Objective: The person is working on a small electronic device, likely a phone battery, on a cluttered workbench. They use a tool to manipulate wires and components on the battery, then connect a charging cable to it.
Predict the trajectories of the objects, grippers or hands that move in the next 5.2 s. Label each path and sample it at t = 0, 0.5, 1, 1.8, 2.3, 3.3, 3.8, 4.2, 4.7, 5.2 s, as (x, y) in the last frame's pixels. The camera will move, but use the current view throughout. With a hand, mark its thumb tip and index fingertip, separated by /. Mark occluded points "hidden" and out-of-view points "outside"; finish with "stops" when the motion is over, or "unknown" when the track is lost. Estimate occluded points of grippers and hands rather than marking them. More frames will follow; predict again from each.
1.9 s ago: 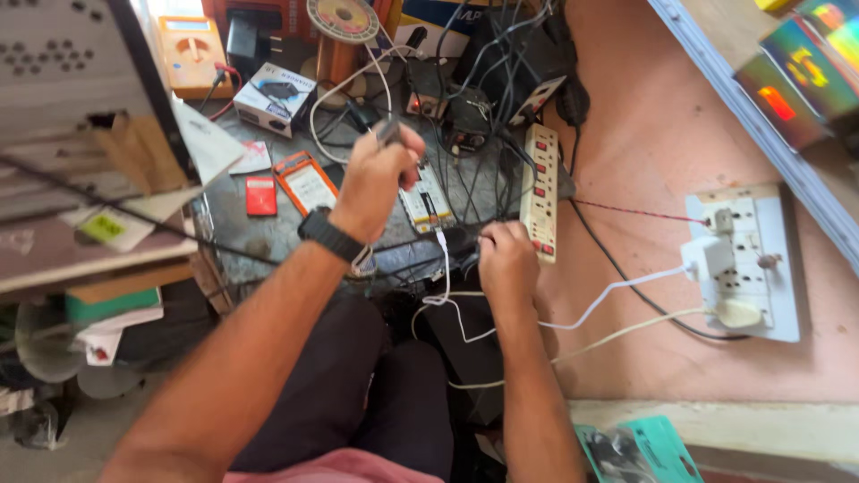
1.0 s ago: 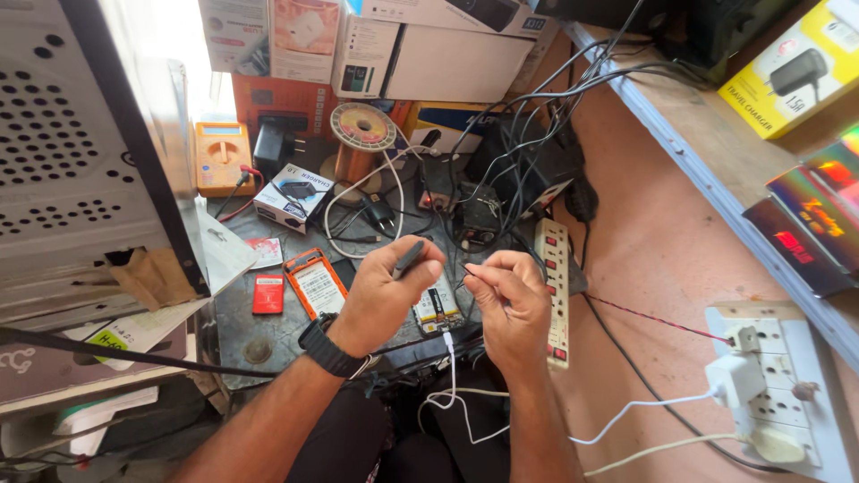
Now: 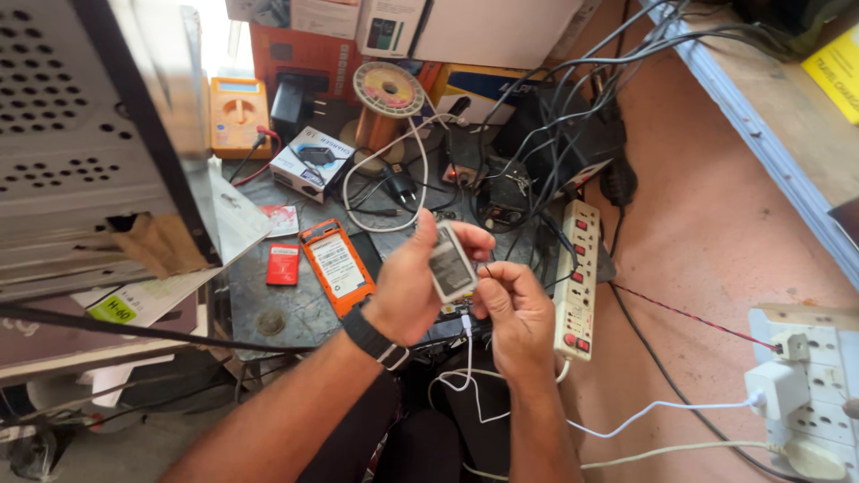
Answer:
grey phone battery with black label: (451, 264) (481, 301) (494, 299) (496, 312) (439, 250) (447, 249) (460, 266) (466, 282) (463, 285) (468, 223)
thin black wire lead: (485, 266) (524, 285) (550, 284) (556, 289) (494, 265) (539, 242) (509, 236) (479, 262) (487, 255) (472, 253)
left hand: (422, 214)/(476, 239) (475, 304)/(485, 291) (484, 296)/(495, 292) (480, 330)/(500, 278) (463, 272)/(450, 247) (457, 252)/(454, 251) (456, 258)/(461, 260) (449, 252)/(469, 274) (454, 260)/(466, 274) (462, 258)/(429, 197)
right hand: (484, 281)/(480, 271) (510, 311)/(506, 302) (524, 310)/(524, 293) (532, 318)/(530, 302) (503, 275)/(503, 259) (550, 251)/(539, 252) (519, 249)/(513, 237) (484, 274)/(476, 265) (497, 251)/(490, 246) (478, 253)/(469, 246)

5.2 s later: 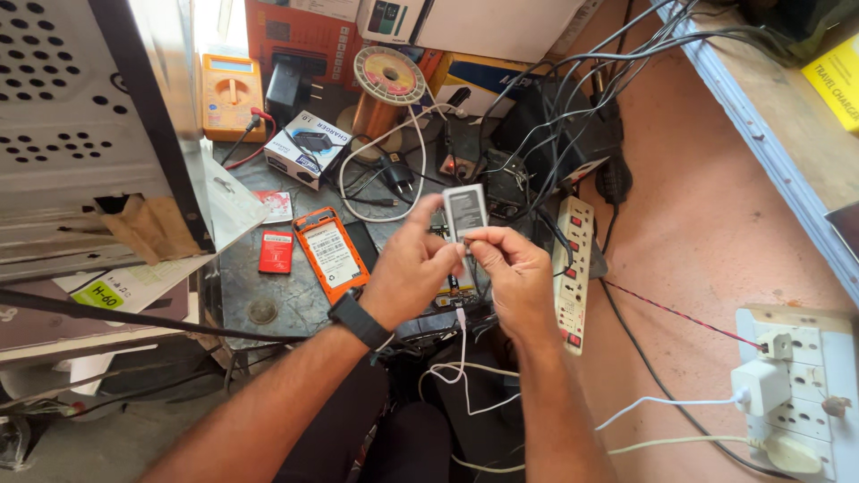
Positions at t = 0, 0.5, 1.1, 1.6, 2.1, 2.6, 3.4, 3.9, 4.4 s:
grey phone battery with black label: (466, 215) (459, 258) (451, 267) (445, 270) (437, 260) (454, 256) (451, 258) (446, 253) (452, 218)
thin black wire lead: (468, 246) (484, 238) (479, 255) (480, 260) (473, 261) (470, 268) (481, 258) (470, 245) (487, 235)
left hand: (459, 250)/(428, 187) (454, 266)/(443, 269) (458, 273)/(460, 262) (456, 267)/(459, 260) (444, 241)/(450, 243) (452, 249)/(464, 241) (460, 273)/(472, 261) (461, 233)/(444, 195) (465, 239)/(465, 213)
right hand: (474, 245)/(466, 238) (496, 254)/(486, 245) (488, 261)/(480, 249) (493, 263)/(484, 253) (483, 265)/(477, 255) (470, 284)/(464, 278) (493, 261)/(487, 255) (473, 254)/(473, 252) (489, 245)/(487, 243)

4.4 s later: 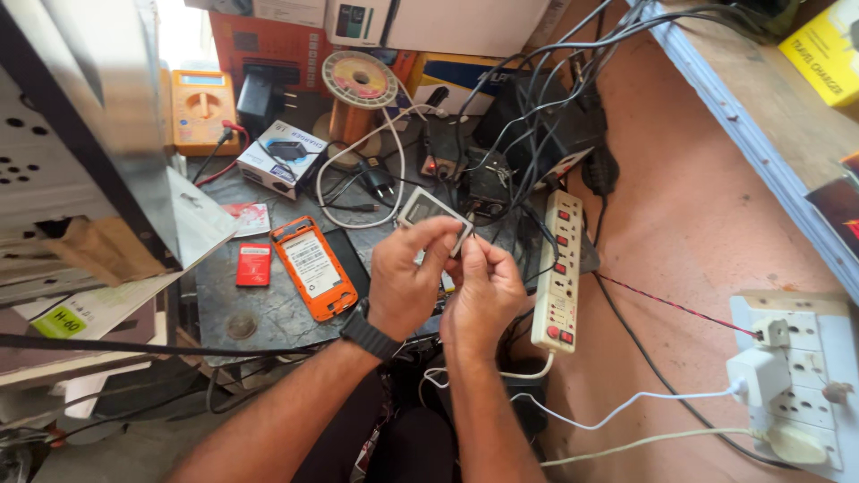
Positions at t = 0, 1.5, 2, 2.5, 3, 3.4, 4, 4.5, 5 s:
grey phone battery with black label: (434, 219) (441, 223) (432, 222) (454, 224) (424, 201) (427, 214) (418, 216) (422, 223) (435, 228)
thin black wire lead: (472, 233) (453, 258) (455, 261) (477, 258) (462, 261) (449, 259) (442, 257) (438, 266) (444, 269)
left hand: (448, 239)/(447, 213) (461, 268)/(460, 250) (447, 232)/(441, 246) (465, 266)/(464, 256) (435, 225)/(443, 223) (439, 245)/(449, 232) (433, 251)/(433, 232) (428, 255)/(436, 244) (433, 257)/(447, 240)
right hand: (475, 244)/(473, 242) (463, 268)/(463, 264) (460, 267)/(463, 268) (482, 268)/(469, 275) (472, 270)/(468, 264) (457, 269)/(455, 268) (450, 265)/(446, 264) (449, 275)/(442, 272) (454, 277)/(449, 280)

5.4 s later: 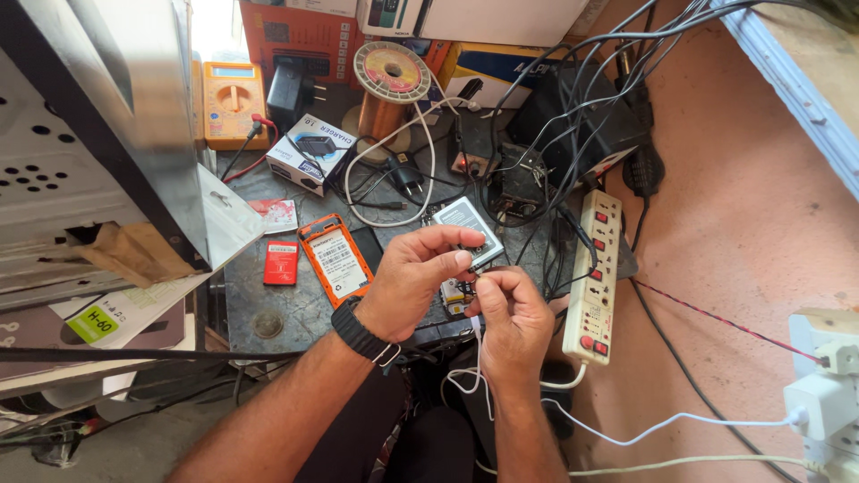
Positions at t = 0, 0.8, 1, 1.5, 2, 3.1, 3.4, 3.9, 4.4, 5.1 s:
left hand: (463, 258)/(478, 241) (468, 254)/(483, 244) (469, 256)/(484, 246) (473, 277)/(483, 248) (468, 275)/(480, 250) (457, 272)/(478, 251) (458, 273)/(479, 253) (462, 275)/(479, 258) (465, 277)/(477, 258) (462, 274)/(476, 251)

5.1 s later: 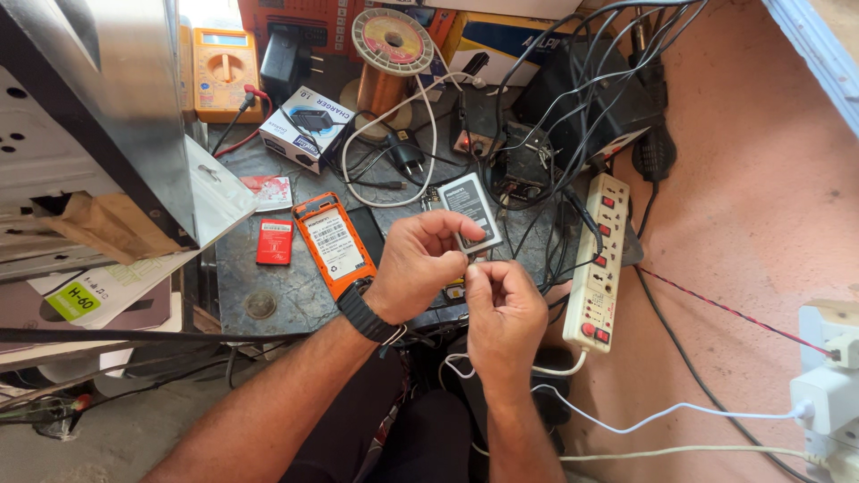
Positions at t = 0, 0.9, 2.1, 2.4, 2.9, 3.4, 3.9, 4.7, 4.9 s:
grey phone battery with black label: (468, 212) (442, 187) (450, 195) (451, 197) (441, 190) (439, 197) (432, 199) stops
thin black wire lead: (471, 262) (486, 263) (465, 253) (457, 259) (455, 250) (454, 247) (447, 244) stops
left hand: (463, 259)/(479, 236) (445, 228)/(456, 200) (451, 237)/(464, 211) (452, 240)/(467, 214) (444, 236)/(457, 212) (443, 238)/(454, 211) (440, 240)/(447, 211) stops
right hand: (472, 268)/(472, 273) (486, 279)/(491, 265) (475, 265)/(468, 257) (459, 282)/(455, 273) (457, 262)/(460, 251) (462, 257)/(472, 239) (451, 256)/(486, 232) (450, 255)/(486, 239) (451, 253)/(487, 239)

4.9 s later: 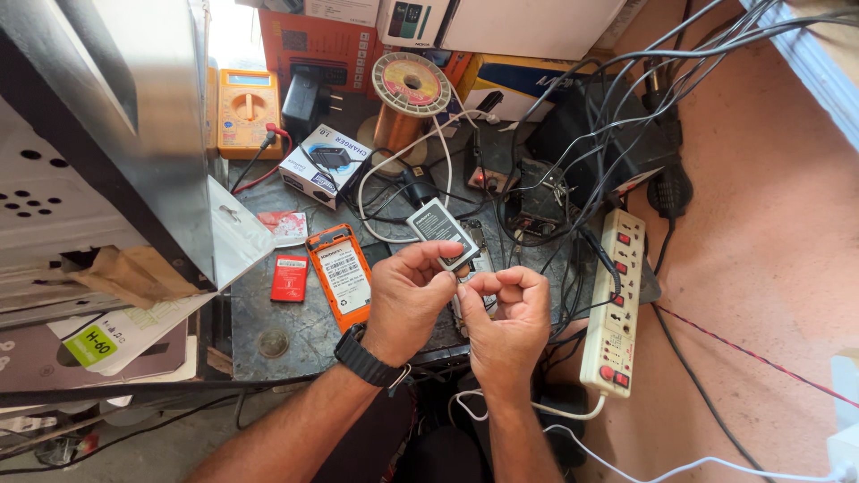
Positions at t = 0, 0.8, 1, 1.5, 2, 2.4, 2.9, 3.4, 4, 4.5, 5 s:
right hand: (463, 288)/(500, 275) (455, 283)/(487, 267) (456, 284)/(486, 265) (458, 282)/(485, 263) (461, 289)/(493, 271) (460, 288)/(493, 271) (459, 290)/(493, 274) (459, 287)/(492, 273) (457, 283)/(485, 263) (455, 283)/(476, 262) (454, 286)/(472, 250)

